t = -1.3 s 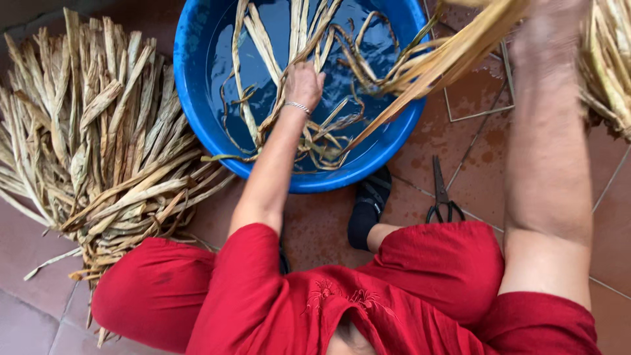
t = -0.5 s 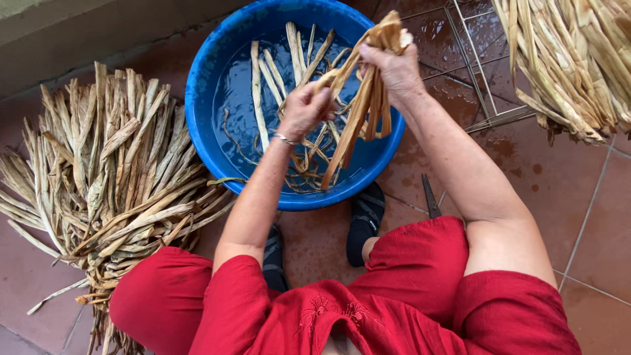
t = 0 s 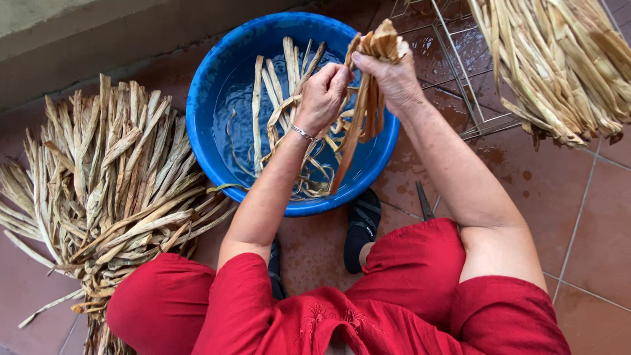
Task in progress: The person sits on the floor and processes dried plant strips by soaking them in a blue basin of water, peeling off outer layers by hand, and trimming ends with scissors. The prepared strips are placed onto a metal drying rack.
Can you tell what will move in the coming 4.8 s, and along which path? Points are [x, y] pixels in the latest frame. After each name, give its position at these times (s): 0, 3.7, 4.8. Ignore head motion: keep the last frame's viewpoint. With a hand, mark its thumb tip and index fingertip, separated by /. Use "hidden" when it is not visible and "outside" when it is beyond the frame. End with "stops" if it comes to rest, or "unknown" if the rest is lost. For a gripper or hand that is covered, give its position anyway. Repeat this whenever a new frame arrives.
thick bunch of wet tan plant strips: [371, 84] [432, 54] outside
left hand: [346, 73]/[349, 78] [301, 55]/[304, 52] [420, 80]/[448, 59]
right hand: [357, 58]/[358, 48] [524, 42]/[496, 42] unknown

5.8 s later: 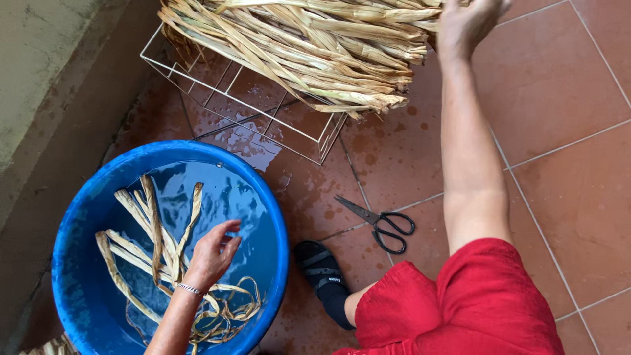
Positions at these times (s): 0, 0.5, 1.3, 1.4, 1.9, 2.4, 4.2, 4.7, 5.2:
thin bunch of wet tan plant strips: [192, 219] [192, 219] [192, 219] [192, 219] [223, 225] [199, 263] hidden [257, 236] [209, 238]
left hand: [239, 241]/[239, 224] [245, 269]/[248, 255] [207, 247]/[206, 239] [204, 236]/[201, 228] [236, 198]/[239, 200] [212, 226]/[226, 226] [191, 304]/[190, 293] [216, 213]/[207, 213] [209, 217]/[213, 217]

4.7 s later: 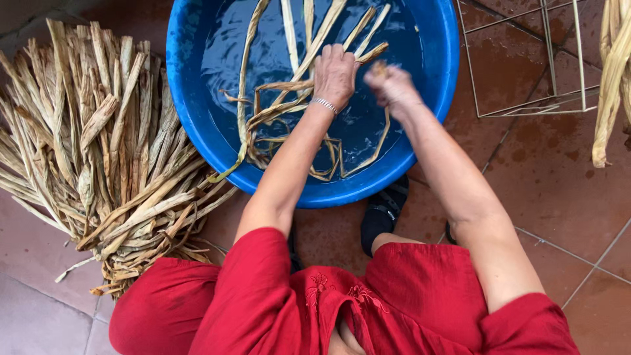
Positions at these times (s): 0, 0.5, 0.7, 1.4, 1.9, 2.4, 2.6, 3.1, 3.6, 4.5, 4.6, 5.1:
thin bunch of wet tan plant strips: [385, 118] [385, 82] [378, 69] [378, 59] [369, 85] [356, 87] [359, 90] [356, 86] [367, 103] [365, 89] [366, 63] [389, 71]
left hand: [360, 66]/[354, 58] [377, 63]/[373, 67] [371, 59]/[373, 66] [368, 79]/[370, 96] [352, 97]/[350, 84] [325, 87]/[326, 78] [326, 82]/[327, 73] [336, 87]/[333, 84] [351, 107]/[349, 108] [348, 87]/[351, 85] [332, 78]/[336, 75] [349, 113]/[354, 106]
right hand: [369, 76]/[376, 77] [378, 37]/[378, 38] [379, 40]/[367, 45] [397, 0]/[388, 13] [381, 78]/[372, 70] [377, 93]/[370, 80] [376, 98]/[373, 93] [372, 100]/[371, 95] [381, 97]/[378, 96] [378, 86]/[376, 86] [411, 61]/[408, 52] [440, 20]/[419, 19]

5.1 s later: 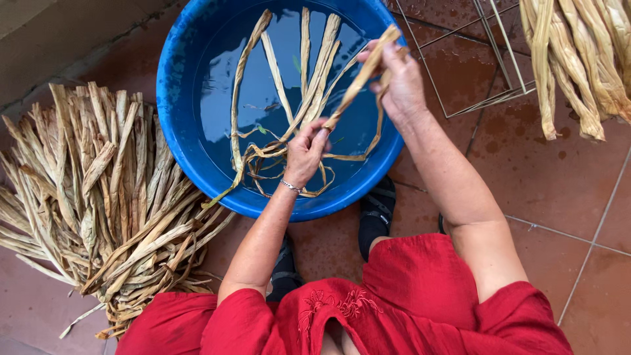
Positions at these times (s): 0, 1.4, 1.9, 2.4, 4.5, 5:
thin bunch of wet tan plant strips: [355, 89] [348, 110] [342, 129] [351, 118] [375, 68] [380, 67]
left hand: [325, 130]/[329, 123] [325, 134]/[327, 125] [343, 102]/[348, 107] [352, 117]/[349, 123] [305, 114]/[309, 112] [318, 141]/[320, 135]
right hand: [394, 42]/[377, 43] [347, 76]/[347, 74] [344, 91]/[338, 87] [377, 69]/[369, 74] unknown

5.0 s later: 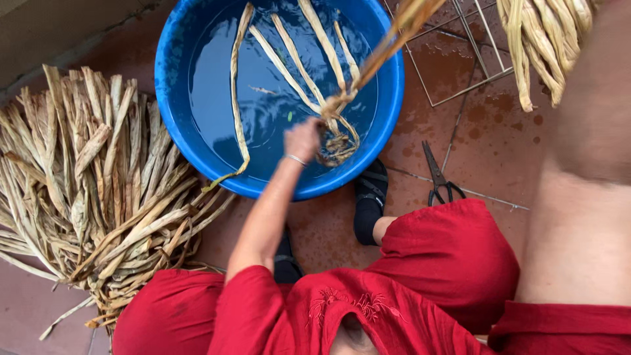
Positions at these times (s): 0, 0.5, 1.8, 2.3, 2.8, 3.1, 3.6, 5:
thin bunch of wet tan plant strips: [380, 57] [394, 54] [342, 99] [342, 100] [364, 83] [384, 75] [411, 47] [344, 115]
left hand: [317, 128]/[318, 122] [286, 89]/[286, 81] [332, 68]/[331, 62] [348, 74]/[354, 70] [363, 99]/[362, 108] [373, 111]/[369, 119] [373, 113]/[366, 128] [329, 77]/[318, 53]

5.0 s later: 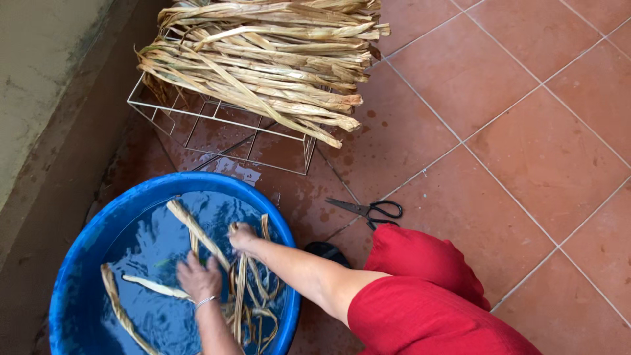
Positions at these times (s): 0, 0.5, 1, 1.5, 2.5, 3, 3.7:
thin bunch of wet tan plant strips: [246, 268] [240, 260] [223, 271] [229, 253] [219, 198] [200, 198] [211, 228]
left hand: [211, 257]/[188, 251] [182, 256]/[187, 255] [204, 265]/[216, 266] [217, 272]/[188, 263] [213, 273]/[222, 276] [179, 307]/[187, 308] [162, 280]/[149, 279]
right hand: [227, 230]/[224, 228] [206, 222]/[208, 222] [185, 229]/[185, 227] [196, 218]/[192, 208] [196, 124]/[196, 133] unknown

